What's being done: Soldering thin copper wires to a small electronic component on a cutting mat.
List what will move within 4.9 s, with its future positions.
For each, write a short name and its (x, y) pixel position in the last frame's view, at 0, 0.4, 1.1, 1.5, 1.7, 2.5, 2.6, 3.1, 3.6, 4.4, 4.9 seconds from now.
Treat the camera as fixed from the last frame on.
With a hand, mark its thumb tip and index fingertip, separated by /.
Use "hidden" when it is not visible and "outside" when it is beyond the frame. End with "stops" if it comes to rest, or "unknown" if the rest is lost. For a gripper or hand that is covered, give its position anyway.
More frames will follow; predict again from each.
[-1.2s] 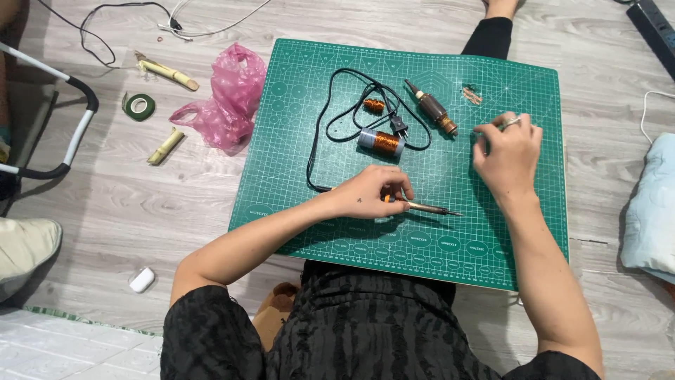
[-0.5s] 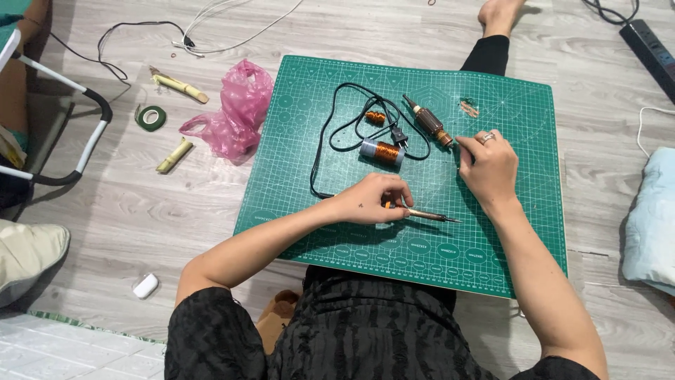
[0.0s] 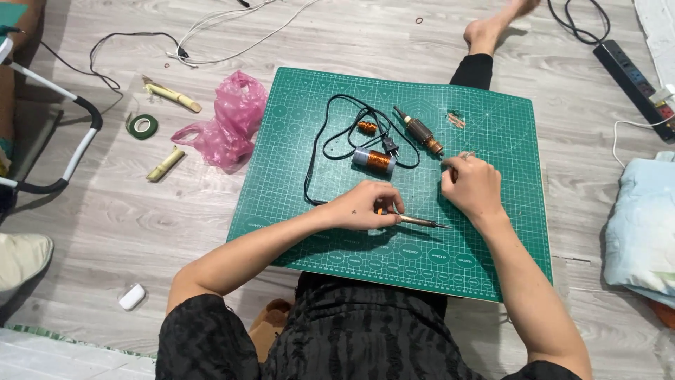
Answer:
soldering iron with orange handle and black cord: (384, 214) (383, 215) (383, 213) (383, 214) (383, 214) (384, 215) (383, 215) (384, 216) (385, 215) (385, 216) (391, 202)
left hand: (397, 219)/(398, 214) (396, 220)/(397, 216) (395, 218)/(395, 215) (395, 218)/(395, 215) (395, 218)/(395, 214) (396, 220)/(396, 216) (396, 219)/(396, 216) (396, 220)/(396, 216) (397, 220)/(397, 215) (398, 221)/(397, 217) (398, 205)/(400, 201)
right hand: (452, 171)/(445, 167) (470, 156)/(459, 149) (455, 152)/(446, 145) (461, 164)/(448, 154) (450, 167)/(442, 163) (465, 171)/(467, 171) (461, 173)/(465, 174) (442, 169)/(441, 173) (443, 167)/(443, 166) (472, 154)/(472, 155) (419, 182)/(415, 172)

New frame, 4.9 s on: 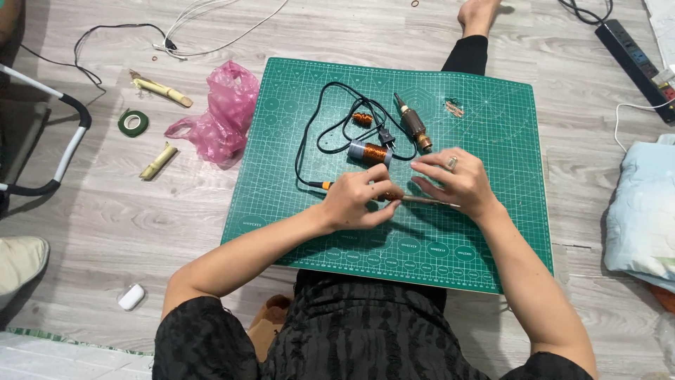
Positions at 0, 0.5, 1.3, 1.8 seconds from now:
right hand: (416, 174)/(412, 164) (401, 190)/(405, 185) (418, 179)/(420, 179) (411, 185)/(414, 187)

